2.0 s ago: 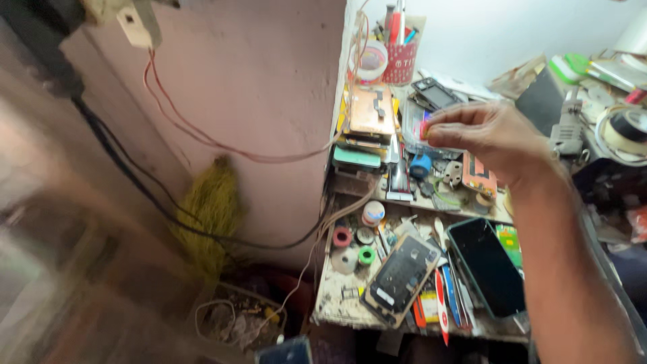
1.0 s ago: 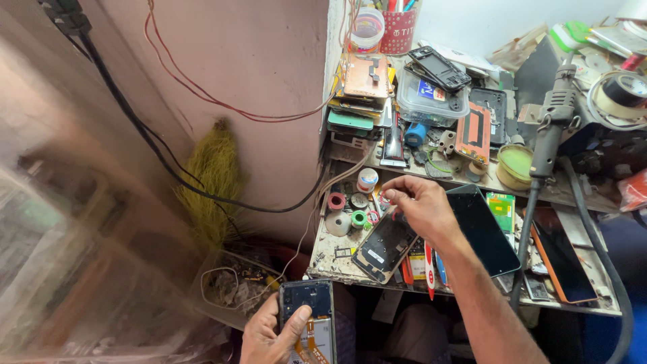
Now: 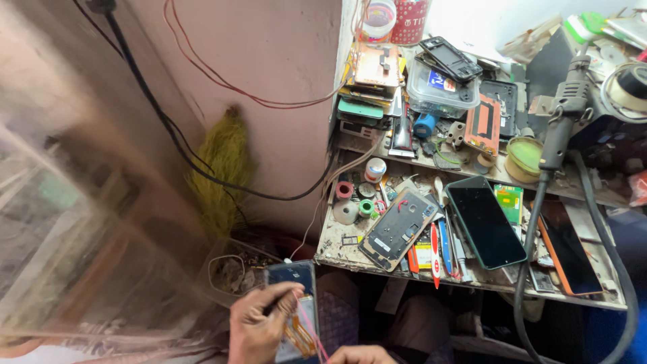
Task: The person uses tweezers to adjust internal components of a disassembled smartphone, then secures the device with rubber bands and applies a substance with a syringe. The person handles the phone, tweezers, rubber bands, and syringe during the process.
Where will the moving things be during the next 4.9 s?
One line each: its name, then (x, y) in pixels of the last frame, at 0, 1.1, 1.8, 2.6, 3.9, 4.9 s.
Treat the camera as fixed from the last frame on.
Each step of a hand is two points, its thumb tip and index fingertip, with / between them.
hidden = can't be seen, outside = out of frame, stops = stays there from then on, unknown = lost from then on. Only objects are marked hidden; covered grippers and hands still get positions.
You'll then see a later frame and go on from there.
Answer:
opened smartphone with black printed screen: (293, 311) (323, 333) (320, 331) (319, 331) (321, 335) (320, 337)
pink rubber band: (311, 332) (343, 311) (338, 316) (337, 311) (331, 334) (341, 306)
left hand: (300, 296)/(301, 288) (331, 323)/(332, 319) (324, 315)/(327, 306) (322, 317)/(325, 305) (326, 328)/(326, 320) (329, 328)/(328, 311)

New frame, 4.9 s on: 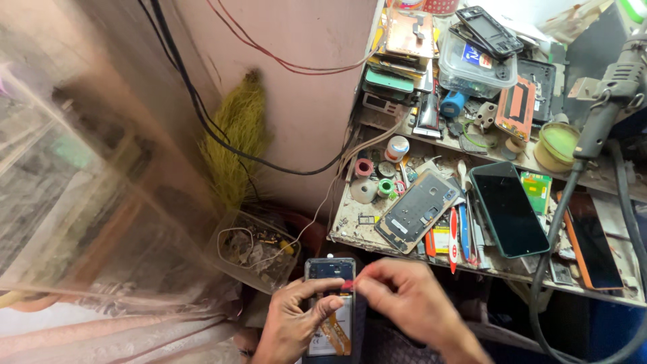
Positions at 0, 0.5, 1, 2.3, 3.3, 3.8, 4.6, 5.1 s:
opened smartphone with black printed screen: (330, 310) (324, 313) (331, 326) (337, 289) (316, 308) (318, 322) (325, 344) (333, 358)
pink rubber band: (353, 282) (353, 300) (388, 291) (344, 291) (316, 311) (318, 327) (320, 352) outside
left hand: (340, 302)/(338, 285) (333, 302)/(332, 295) (335, 316)/(329, 281) (335, 273)/(298, 230) (301, 283)/(297, 248) (271, 304)/(288, 279) (268, 330)/(283, 318) (283, 350)/(293, 334)
right hand: (364, 281)/(360, 283) (363, 311)/(353, 324) (384, 302)/(374, 274) (383, 318)/(347, 300) (364, 341)/(377, 306) (360, 340)/(346, 329) (371, 351)/(355, 343) (375, 352)/(369, 336)

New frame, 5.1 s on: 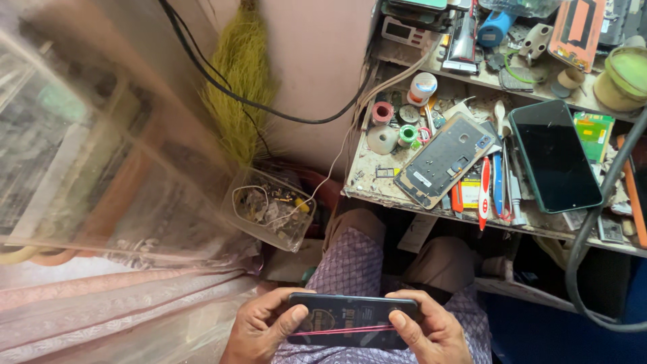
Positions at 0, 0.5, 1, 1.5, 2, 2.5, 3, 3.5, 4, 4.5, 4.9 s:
opened smartphone with black printed screen: (352, 322) (356, 332) (354, 337) (356, 338) (358, 340) (356, 341) (355, 346) (355, 336) (358, 302) (355, 303) (341, 335)
pink rubber band: (346, 331) (345, 344) (355, 352) (357, 354) (360, 355) (358, 358) (357, 339) (356, 322) (355, 307) (353, 309) (339, 341)
left hand: (300, 313)/(310, 297) (311, 329)/(318, 314) (338, 337)/(339, 320) (342, 339)/(343, 326) (345, 346)/(348, 328) (342, 345)/(349, 327) (339, 358)/(344, 332) (343, 340)/(347, 324) (323, 295)/(325, 262) (319, 300)/(326, 272) (333, 315)/(340, 301)
right hand: (396, 317)/(390, 300) (388, 336)/(384, 320) (382, 340)/(376, 322) (378, 342)/(371, 324) (379, 342)/(376, 323) (377, 342)/(373, 326) (378, 351)/(382, 330) (377, 337)/(376, 321) (390, 290)/(378, 271) (388, 291)/(374, 275) (367, 320)/(358, 284)

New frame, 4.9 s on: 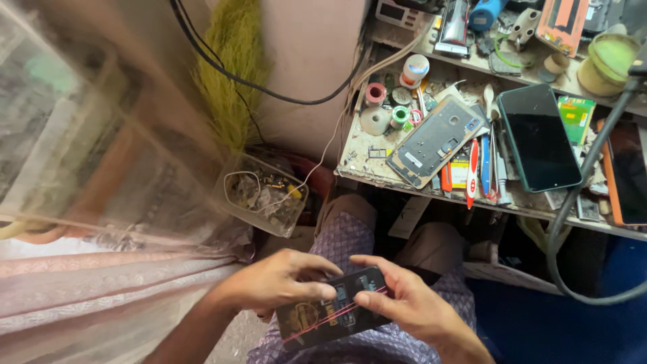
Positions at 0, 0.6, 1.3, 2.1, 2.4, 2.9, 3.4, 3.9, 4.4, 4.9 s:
opened smartphone with black printed screen: (335, 309) (348, 295) (347, 298) (351, 279) (328, 269) (302, 264) (303, 265) (302, 265) (344, 254) (346, 271)
pink rubber band: (334, 315) (352, 291) (354, 294) (358, 277) (333, 266) (306, 260) (308, 262) (309, 262) (357, 234) (362, 248)
pink rubber band: (417, 116) (417, 116) (417, 116) (417, 116) (417, 116) (421, 111) (425, 106) (426, 98) (349, 261) (353, 284)
gold and grey phone back cover: (437, 141) (437, 141) (437, 141) (437, 141) (437, 141) (437, 141) (430, 144) (425, 146) stops
left hand: (328, 290)/(334, 278) (329, 269)/(346, 279) (333, 277)/(337, 292) (346, 288)/(352, 276) (323, 278)/(328, 269) (297, 273)/(300, 261) (298, 274)/(303, 258) (299, 271)/(296, 238) (341, 272)/(348, 252) (351, 276)/(350, 270)
right hand: (360, 295)/(351, 263) (375, 283)/(372, 275) (378, 284)/(374, 269) (386, 269)/(380, 252) (430, 173)/(432, 166) (421, 115)/(419, 114) (427, 106)/(428, 102) (428, 95)/(431, 93) (355, 262)/(363, 256) (372, 295)/(364, 299)

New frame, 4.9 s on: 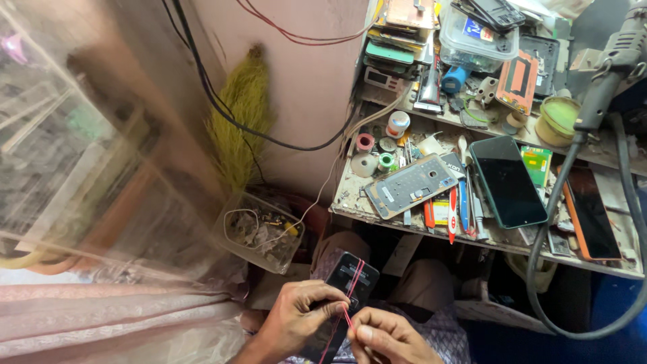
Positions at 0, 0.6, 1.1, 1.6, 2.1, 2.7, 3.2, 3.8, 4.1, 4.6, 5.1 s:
opened smartphone with black printed screen: (341, 303) (357, 315) (358, 322) (316, 302) (351, 307) (357, 337) (359, 308) (350, 303) (348, 305) (362, 298) (366, 292)
pink rubber band: (355, 280) (376, 314) (378, 312) (328, 287) (364, 299) (354, 352) (355, 325) (356, 298) (354, 301) (370, 274) (374, 277)
pink rubber band: (348, 316) (351, 315) (353, 314) (390, 321) (368, 327) (370, 334) (375, 303) (354, 285) (353, 290) (361, 288) (364, 277)
left hand: (345, 308)/(345, 302) (346, 337)/(350, 269) (346, 336)/(355, 298) (321, 305)/(332, 308) (340, 324)/(347, 299) (334, 346)/(348, 315) (344, 319)/(350, 290) (356, 296)/(358, 274) (352, 295)/(354, 276) (366, 292)/(351, 264) (370, 297)/(340, 269)
right hand: (366, 327)/(358, 331) (366, 357)/(361, 327) (373, 333)/(366, 325) (430, 340)/(429, 335) outside (412, 318)/(394, 303) (373, 326)/(378, 301) (380, 308)/(386, 285) (377, 313)/(382, 301) (374, 307)/(388, 291) (389, 289)/(399, 278)

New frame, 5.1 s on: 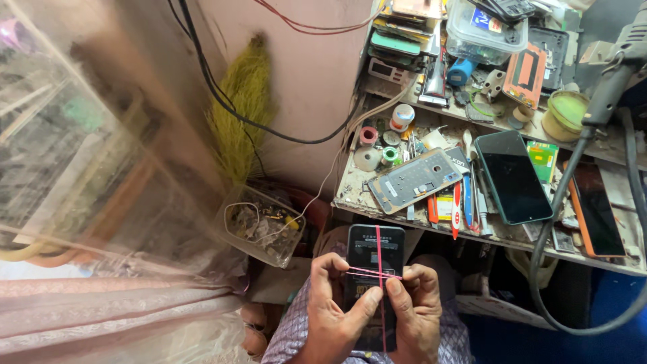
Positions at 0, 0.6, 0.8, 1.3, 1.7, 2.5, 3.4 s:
opened smartphone with black printed screen: (373, 288) (378, 287) (374, 286) (379, 285) (362, 287) (321, 282) (306, 288)
pink rubber band: (381, 273) (384, 272) (379, 274) (384, 286) (370, 281) (329, 277) (314, 283)
pink rubber band: (371, 273) (378, 283) (373, 282) (372, 287) (371, 291) (329, 299) (313, 305)
left hand: (377, 293)/(347, 265) (372, 282)/(349, 285) (364, 282)/(345, 264) (361, 299)/(363, 281) (354, 315)/(369, 303) (316, 279)/(330, 250) (304, 285)/(315, 257)
right hand: (395, 285)/(406, 275) (398, 283)/(408, 285) (393, 283)/(404, 270) (396, 299)/(396, 274) (402, 304)/(379, 279) (441, 194)/(435, 183) (431, 196)/(431, 190)

